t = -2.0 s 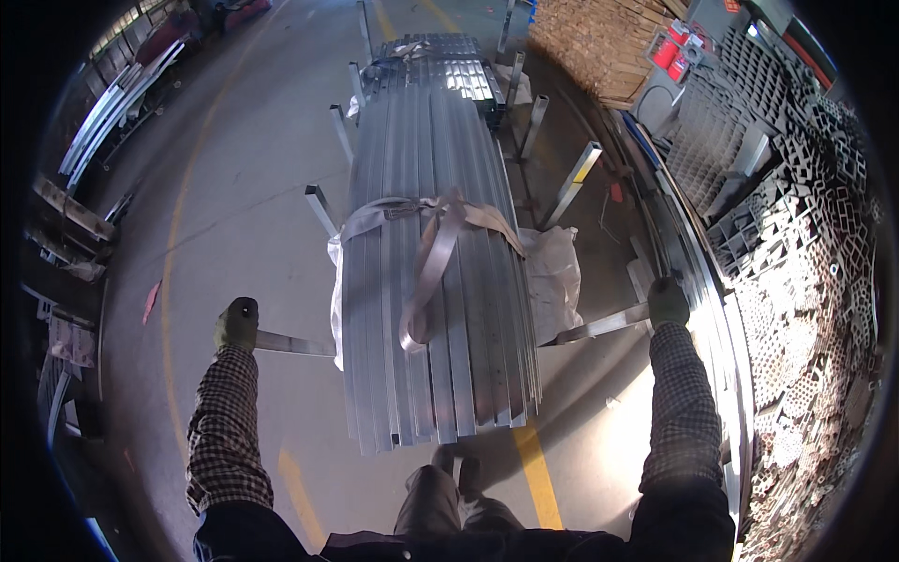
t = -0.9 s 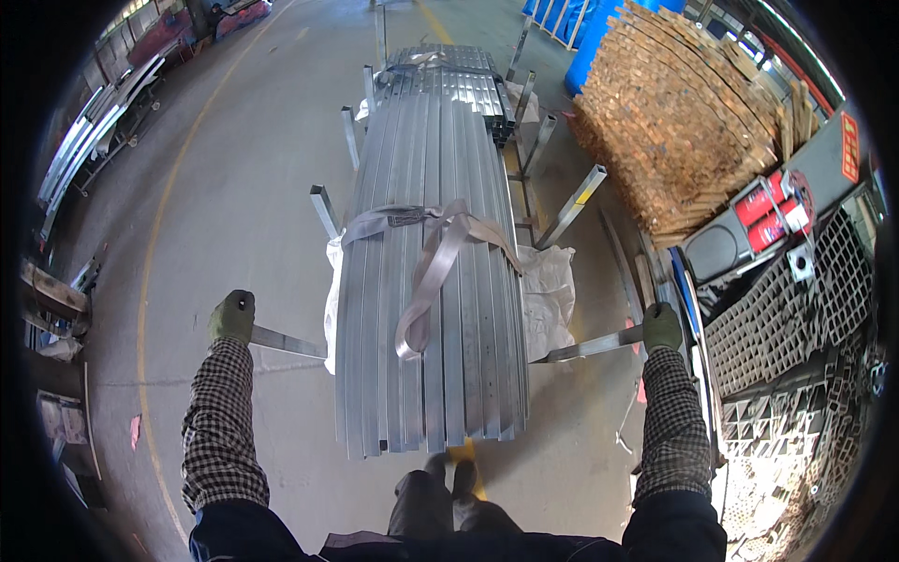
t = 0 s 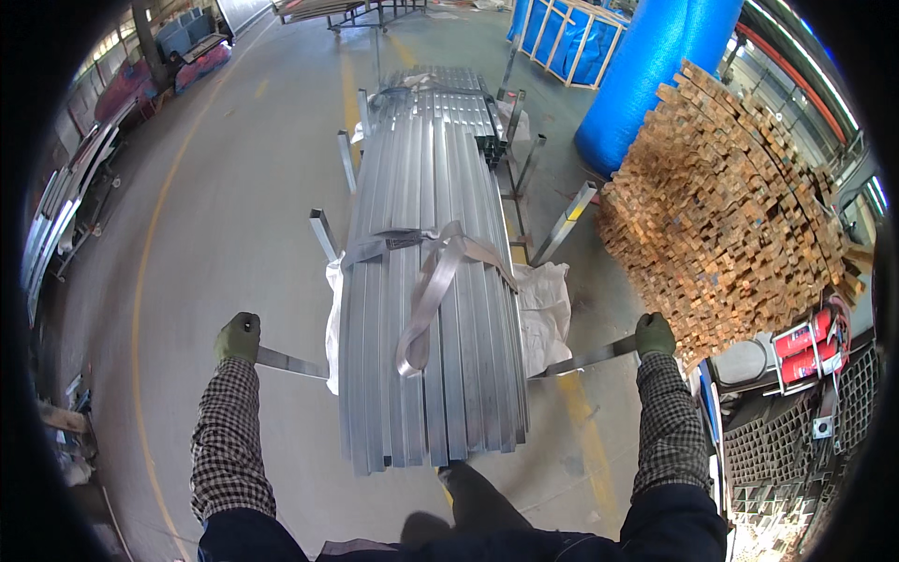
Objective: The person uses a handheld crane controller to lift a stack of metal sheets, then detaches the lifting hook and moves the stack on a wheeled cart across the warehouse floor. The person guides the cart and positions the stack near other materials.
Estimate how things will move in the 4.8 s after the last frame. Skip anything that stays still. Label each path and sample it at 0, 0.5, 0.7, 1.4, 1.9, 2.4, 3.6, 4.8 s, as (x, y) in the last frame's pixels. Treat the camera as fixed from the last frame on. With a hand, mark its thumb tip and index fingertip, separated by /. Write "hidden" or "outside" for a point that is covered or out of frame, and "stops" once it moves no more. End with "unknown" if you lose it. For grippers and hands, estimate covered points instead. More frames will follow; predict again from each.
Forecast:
wheeled cart loaded with metal tubes: (433, 236) (443, 272) (456, 270) (456, 272) (446, 261) (455, 250) (436, 210) (428, 198)
left hand: (254, 317)/(250, 319) (254, 361)/(248, 365) (263, 367)/(253, 369) (267, 373)/(258, 377) (252, 350)/(243, 355) (246, 340)/(237, 346) (247, 295)/(238, 306) (248, 272)/(243, 279)
right hand: (645, 312)/(650, 319) (658, 328)/(661, 335) (656, 320)/(659, 325) (658, 323)/(661, 329) (660, 313)/(664, 319) (662, 310)/(666, 317) (655, 281)/(660, 290) (649, 252)/(656, 260)

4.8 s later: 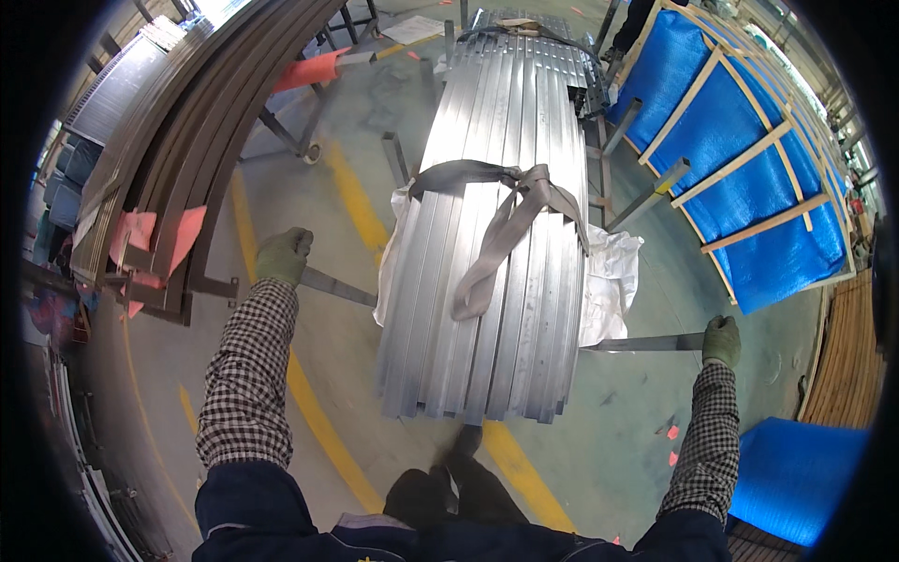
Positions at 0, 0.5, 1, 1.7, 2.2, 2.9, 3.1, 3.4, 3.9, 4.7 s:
wheeled cart loaded with metal tubes: (499, 180) (506, 169) (500, 152) (505, 138) (516, 126) (517, 104) (511, 99) (497, 100) (515, 100) (503, 96)
left hand: (305, 239)/(302, 239) (319, 229)/(314, 230) (331, 201)/(323, 203) (352, 175)/(339, 183) (351, 166)/(340, 178) (382, 127)/(373, 133) (383, 118)/(374, 125) (390, 111)/(383, 118) (385, 119)/(376, 126) (391, 92)/(384, 100)
right hand: (719, 316)/(722, 323) (724, 291)/(729, 299) (726, 267)/(730, 277) (725, 235)/(729, 246) (710, 222)/(715, 234) (700, 201)/(705, 213) (704, 195)/(710, 208) (705, 190)/(711, 203) (704, 199)/(711, 209) (712, 207)/(719, 219)

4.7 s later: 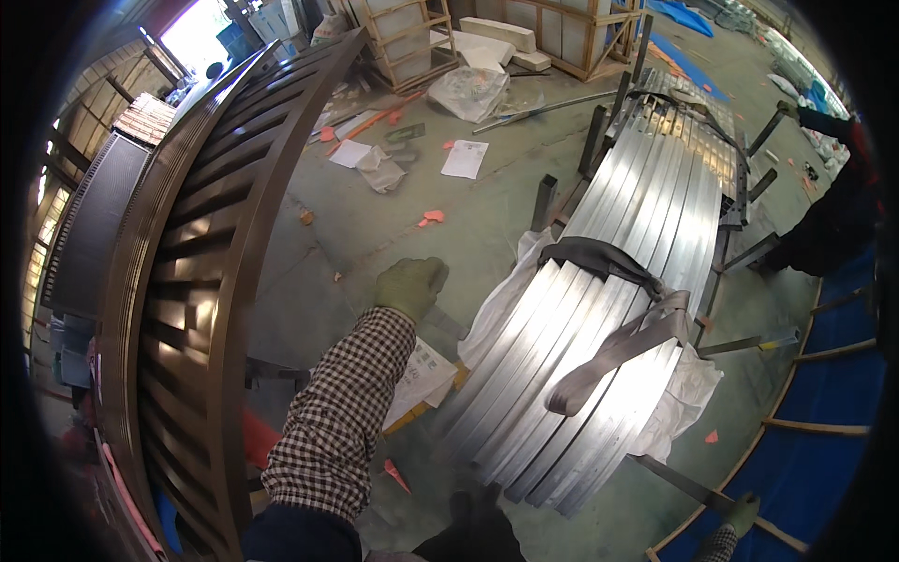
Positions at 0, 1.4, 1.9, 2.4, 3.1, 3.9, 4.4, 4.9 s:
wheeled cart loaded with metal tubes: (625, 260) (680, 102) (701, 74) (716, 50) (725, 21) (733, 2) outside outside
left hand: (442, 273)/(438, 272) (531, 76)/(521, 82) (579, 52)/(571, 55) (616, 27)/(609, 29) (652, 0)/(646, 2) outside outside outside
right hand: (753, 491)/(752, 499) (821, 287)/(819, 310) (819, 226)/(818, 242) (823, 172)/(825, 184) (815, 105)/(819, 116) (805, 65)/(808, 74) (802, 53)/(805, 59) unknown

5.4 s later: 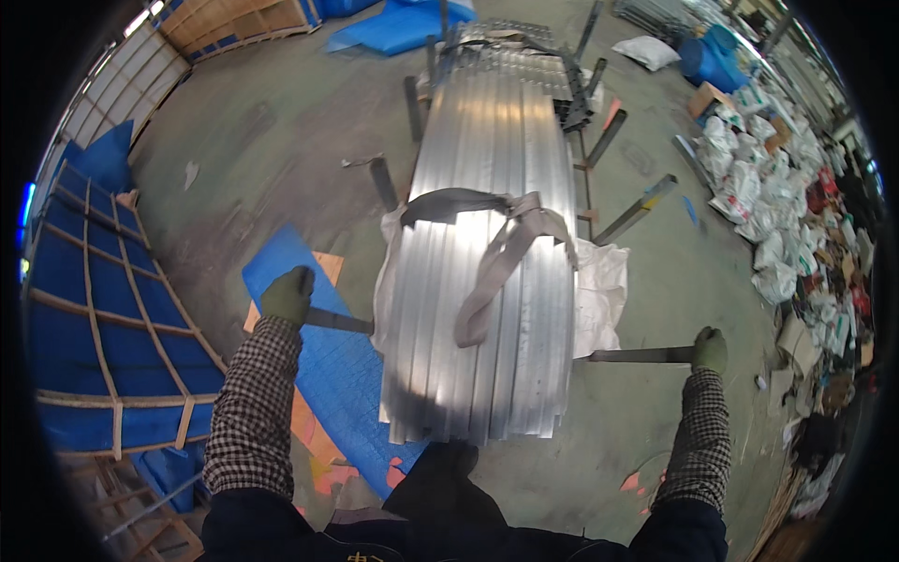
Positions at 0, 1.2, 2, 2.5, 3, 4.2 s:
wheeled cart loaded with metal tubes: (486, 204) (533, 161) (524, 106) (520, 121) (532, 146) (441, 175)
left hand: (309, 275)/(305, 275) (353, 230)/(344, 234) (296, 137)/(290, 144) (289, 126)/(283, 137) (248, 182)/(245, 198) (179, 269)/(183, 265)
right hand: (708, 326)/(709, 336) (759, 308)/(759, 319) (764, 306)/(763, 320) (771, 294)/(771, 305) (779, 340)/(777, 348) (691, 468)/(689, 476)

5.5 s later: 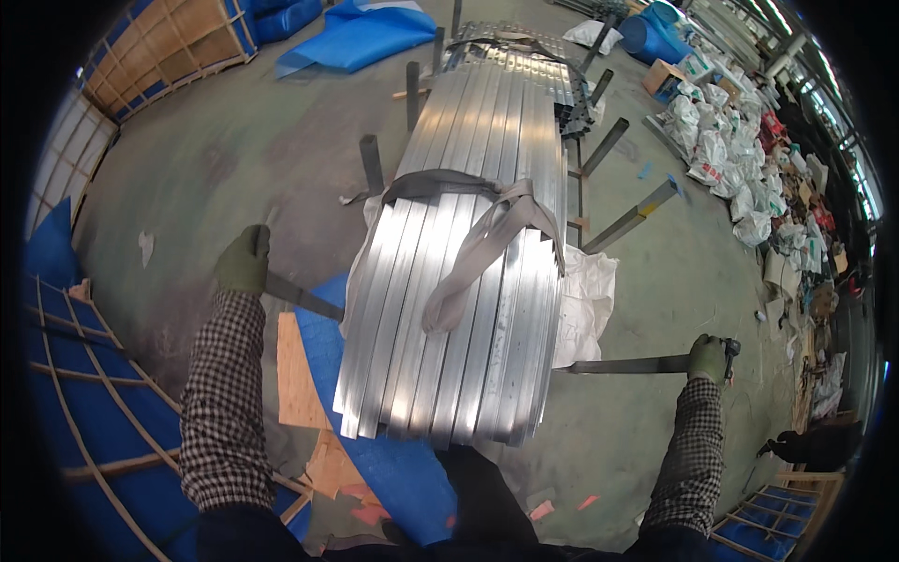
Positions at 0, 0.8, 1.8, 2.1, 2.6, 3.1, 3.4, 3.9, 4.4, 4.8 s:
wheeled cart loaded with metal tubes: (478, 194) (488, 199) (517, 156) (517, 156) (517, 156) (517, 156) (517, 156) (501, 106) (507, 107) (487, 111)
left hand: (265, 231)/(259, 228) (312, 270)/(307, 269) (238, 274)/(247, 275) (214, 269)/(215, 281) (242, 171)/(241, 175) (291, 59)/(290, 70) (308, 45)/(305, 56) (314, 37)/(311, 47) (317, 45)/(315, 54) (346, 25)/(345, 32)
right hand: (706, 335)/(707, 345) (732, 308)/(735, 316) (366, 337)/(378, 349) (357, 296)/(374, 312) (380, 109)/(389, 122) (387, 94)/(392, 104) (431, 39)/(434, 42) outside stops

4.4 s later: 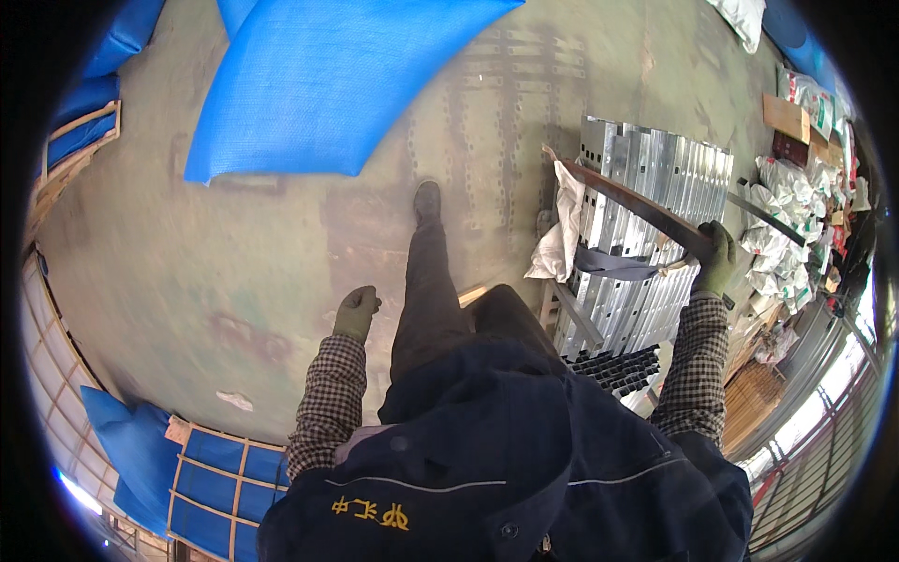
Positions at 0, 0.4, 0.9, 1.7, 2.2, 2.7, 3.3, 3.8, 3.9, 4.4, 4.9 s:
wheeled cart loaded with metal tubes: (629, 316) (610, 302) (632, 300) (622, 310) (624, 300) (589, 286) (589, 286) (589, 286) (589, 286) (570, 469) (569, 472)
left hand: (373, 290)/(375, 293) (421, 235)/(415, 231) (709, 273)/(688, 266) (674, 289)/(652, 282) (674, 249)/(663, 244) (579, 225)/(568, 218) (552, 315)/(547, 302) (523, 396)/(517, 387) (514, 424)/(510, 416) (504, 496)/(506, 490) (504, 491)/(502, 485)
right hand: (719, 230)/(712, 223) (715, 238)/(700, 227) (669, 274)/(660, 258) (642, 265)/(631, 255) (663, 260)/(652, 242) (643, 218)/(650, 211) (560, 360)/(559, 350) (508, 484)/(502, 481) (507, 494)/(500, 493) (502, 497)/(501, 493) (492, 493)/(489, 488)

